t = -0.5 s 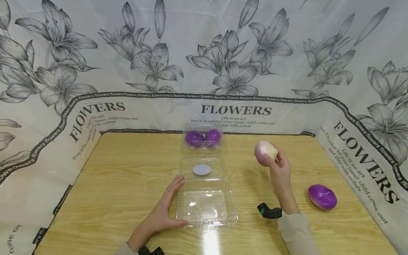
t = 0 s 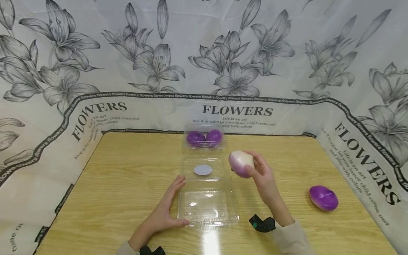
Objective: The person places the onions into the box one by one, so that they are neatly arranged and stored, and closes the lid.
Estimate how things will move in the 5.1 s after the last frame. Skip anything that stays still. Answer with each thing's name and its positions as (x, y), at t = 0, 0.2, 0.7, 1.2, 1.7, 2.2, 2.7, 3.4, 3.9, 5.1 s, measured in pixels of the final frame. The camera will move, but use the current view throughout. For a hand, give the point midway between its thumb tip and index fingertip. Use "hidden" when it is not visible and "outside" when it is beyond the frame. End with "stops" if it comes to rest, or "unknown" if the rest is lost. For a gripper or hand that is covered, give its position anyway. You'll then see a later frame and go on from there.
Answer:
white onion with purple tinge: (242, 164) (227, 173) (200, 197) (194, 202) (196, 202) (199, 201) stops
right hand: (250, 159) (235, 170) (203, 194) (197, 200) (197, 201) (209, 194) (273, 172) (345, 177) (337, 189) (325, 190)

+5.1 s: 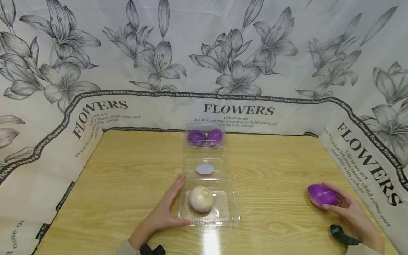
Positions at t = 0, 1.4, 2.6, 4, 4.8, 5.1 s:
purple onion: (323, 196) (265, 169) (225, 202) (221, 208) stops
right hand: (327, 190) (270, 168) (227, 199) (239, 167) (234, 175) (236, 174)

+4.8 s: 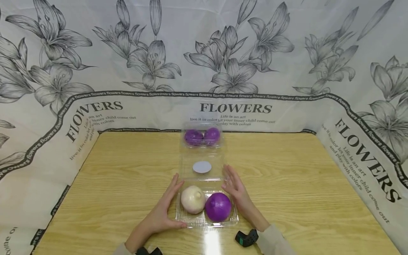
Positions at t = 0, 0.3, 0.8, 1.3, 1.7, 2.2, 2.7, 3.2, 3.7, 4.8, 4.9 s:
white onion with purple tinge: (193, 200) (193, 200) (193, 200) (193, 200) (193, 200) (192, 198) (194, 192) (193, 190) (193, 187) (191, 181) (192, 180)
purple onion: (218, 207) (218, 207) (218, 207) (218, 207) (218, 207) (217, 205) (218, 199) (217, 197) (217, 193) (217, 187) (217, 185)
clear plastic clamshell box with oval label: (206, 196) (206, 197) (205, 198) (205, 199) (205, 198) (205, 194) (206, 189) (206, 190) (206, 188) (205, 184) (205, 182)
left hand: (192, 202) (191, 203) (191, 204) (191, 205) (191, 204) (190, 200) (190, 192) (189, 190) (190, 189) (186, 182) (186, 183)
right hand: (232, 174) (233, 174) (235, 174) (236, 174) (236, 174) (236, 170) (239, 169) (240, 174) (239, 177) (238, 181) (237, 181)

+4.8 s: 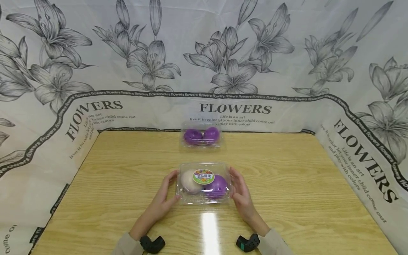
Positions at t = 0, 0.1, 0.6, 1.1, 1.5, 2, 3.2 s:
white onion with purple tinge: (191, 181) (191, 179) (190, 175) (190, 174) (190, 172) (190, 166) (190, 165)
purple onion: (216, 187) (216, 185) (215, 181) (215, 180) (215, 179) (214, 171) (214, 170)
clear plastic clamshell box with oval label: (204, 183) (204, 181) (203, 177) (204, 177) (203, 175) (203, 168) (203, 167)
left hand: (185, 182) (185, 182) (187, 190) (188, 192) (188, 189) (188, 181) (187, 178)
right hand: (237, 181) (237, 181) (234, 187) (234, 193) (233, 191) (232, 182) (231, 182)

